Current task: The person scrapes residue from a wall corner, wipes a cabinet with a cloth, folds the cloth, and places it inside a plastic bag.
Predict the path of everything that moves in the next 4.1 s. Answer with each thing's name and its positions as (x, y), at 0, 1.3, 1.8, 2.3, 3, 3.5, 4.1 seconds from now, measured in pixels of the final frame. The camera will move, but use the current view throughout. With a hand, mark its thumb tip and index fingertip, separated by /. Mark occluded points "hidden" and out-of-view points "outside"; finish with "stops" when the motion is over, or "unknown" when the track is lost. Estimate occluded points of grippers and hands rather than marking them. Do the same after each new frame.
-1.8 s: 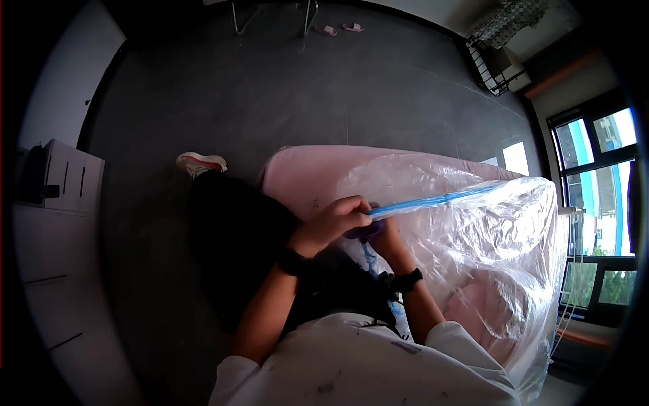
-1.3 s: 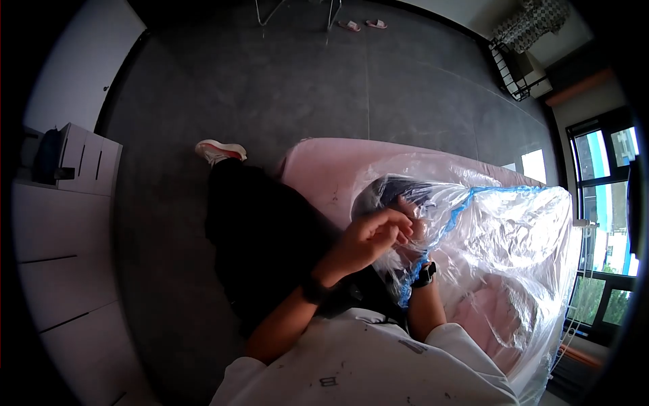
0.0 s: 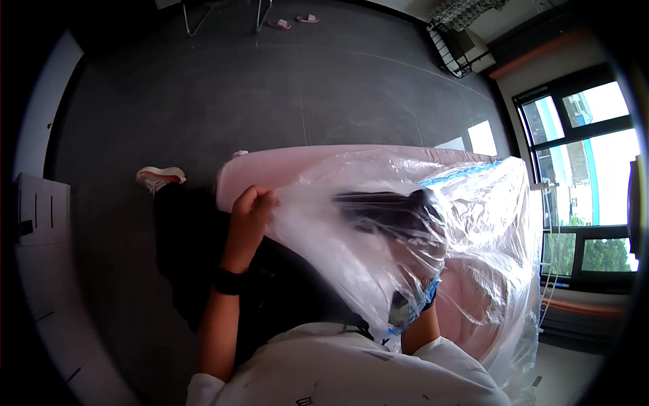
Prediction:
purple cloth: (390, 212) (313, 245) (364, 258) (369, 241) (334, 224) (310, 230) (307, 226)
large clear plastic bag with blue zip: (431, 239) (445, 251) (446, 245) (436, 241) (425, 229) (412, 219) (408, 214)
left hand: (273, 196)/(275, 201) (280, 258)/(276, 254) (273, 249)/(255, 253) (256, 234)/(246, 237) (320, 261)/(305, 227) (327, 257)/(300, 216) (327, 263)/(290, 207)
right hand: (388, 237)/(379, 223) (308, 268)/(304, 244) (375, 272)/(368, 266) (401, 256)/(381, 246) (380, 220)/(348, 207) (329, 268)/(310, 238) (316, 255)/(299, 222)

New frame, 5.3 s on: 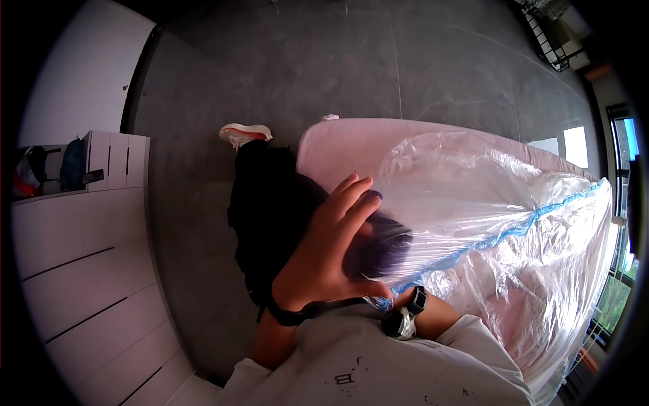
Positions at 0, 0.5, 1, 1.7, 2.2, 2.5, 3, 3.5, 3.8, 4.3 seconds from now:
purple cloth: hidden hidden (368, 232) (373, 229) (387, 251) hidden hidden hidden hidden (381, 221)
large clear plastic bag with blue zip: (492, 233) (484, 232) (486, 236) (483, 232) (484, 235) (487, 236) (483, 229) (482, 226) (478, 227) (485, 230)
left hand: (392, 292)/(378, 203) (380, 258)/(362, 190) (383, 268)/(354, 195) (366, 232)/(345, 185) (363, 237)/(368, 205) (325, 206)/(355, 178) (348, 211)/(362, 190) (352, 198)/(369, 184) (361, 203)/(370, 183) (352, 198)/(366, 185)

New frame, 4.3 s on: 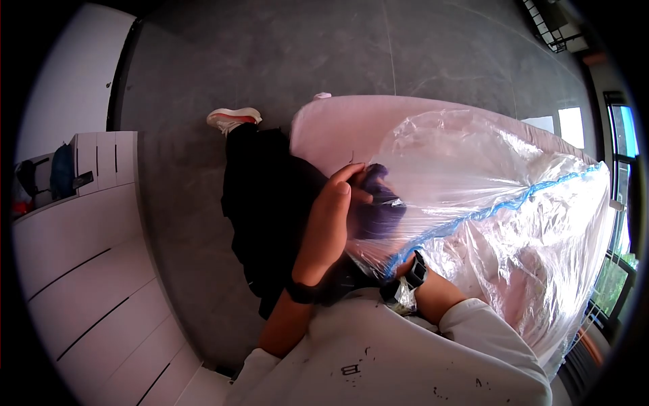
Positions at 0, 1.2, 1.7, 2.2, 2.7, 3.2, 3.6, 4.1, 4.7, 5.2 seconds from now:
purple cloth: (378, 203) (389, 178) (370, 170) (380, 170) (384, 165) (366, 150) (389, 149) (384, 146) (399, 146) (457, 169)
large clear plastic bag with blue zip: (489, 213) (514, 235) (508, 247) (507, 251) (510, 239) (507, 209) (513, 193) (402, 100) (509, 180) (520, 220)
left hand: (346, 182)/(361, 166) (388, 197)/(380, 162) (362, 212)/(329, 168) (375, 214)/(354, 170) (384, 206)/(366, 165) (421, 186)/(404, 142) (412, 199)/(395, 148) (381, 145)/(368, 100) (373, 128)/(375, 120) (379, 157)/(382, 153)
right hand: (375, 181)/(361, 180) (384, 203)/(371, 187) (368, 197)/(357, 180) (367, 196)/(358, 178) (376, 192)/(367, 175) (383, 171)/(380, 152) (396, 151)/(385, 142) (371, 167)/(369, 165) (401, 138)/(393, 131) (464, 171)/(473, 156)

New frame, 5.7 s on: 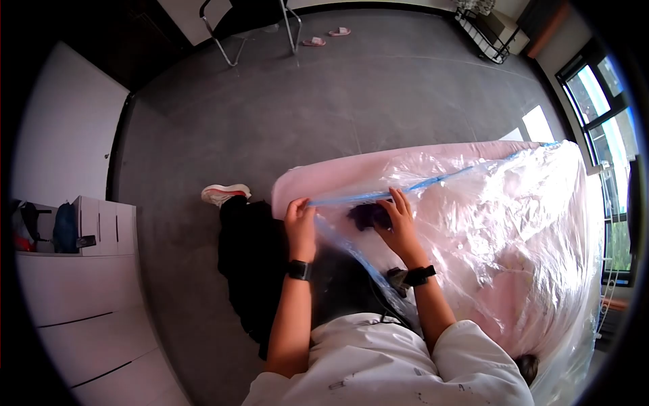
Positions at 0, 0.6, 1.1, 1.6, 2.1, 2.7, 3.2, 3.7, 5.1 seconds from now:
purple cloth: (371, 215) (362, 213) (341, 216) (375, 224) (342, 210) (405, 226) (390, 216) (394, 221) (547, 183)
large clear plastic bag with blue zip: (477, 233) (455, 238) (454, 233) (445, 235) (453, 232) (459, 232) (448, 232) (451, 230) (483, 203)
left hand: (311, 205)/(308, 198) (300, 203)/(302, 207) (308, 205)/(312, 202) (300, 206)/(304, 206) (298, 208)/(302, 205) (292, 206)/(301, 201) (288, 206)/(293, 204) (284, 211)/(288, 208) (399, 160)/(396, 154)
right hand: (381, 224)/(382, 203) (368, 218)/(363, 208) (343, 226)/(334, 212) (377, 228)/(374, 215) (341, 206)/(343, 194) (418, 222)/(422, 215) (391, 214)/(392, 206) (396, 217)/(397, 209) (548, 185)/(558, 174)

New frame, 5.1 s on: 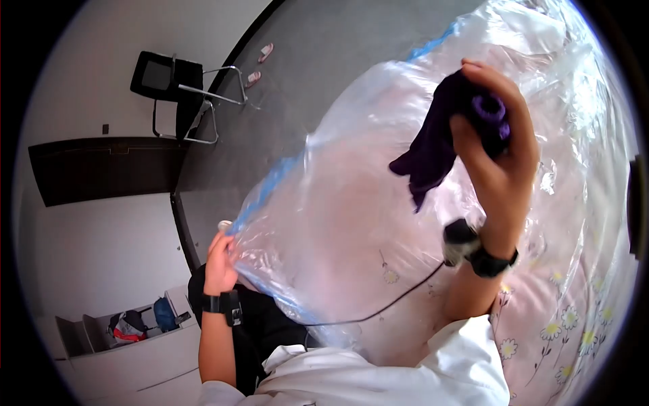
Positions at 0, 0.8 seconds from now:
purple cloth: (451, 127) (545, 124)
large clear plastic bag with blue zip: (426, 183) (532, 107)
left hand: (231, 236)/(232, 230) (502, 246)/(515, 239)
right hand: (468, 121)/(471, 74) (549, 137)/(565, 115)

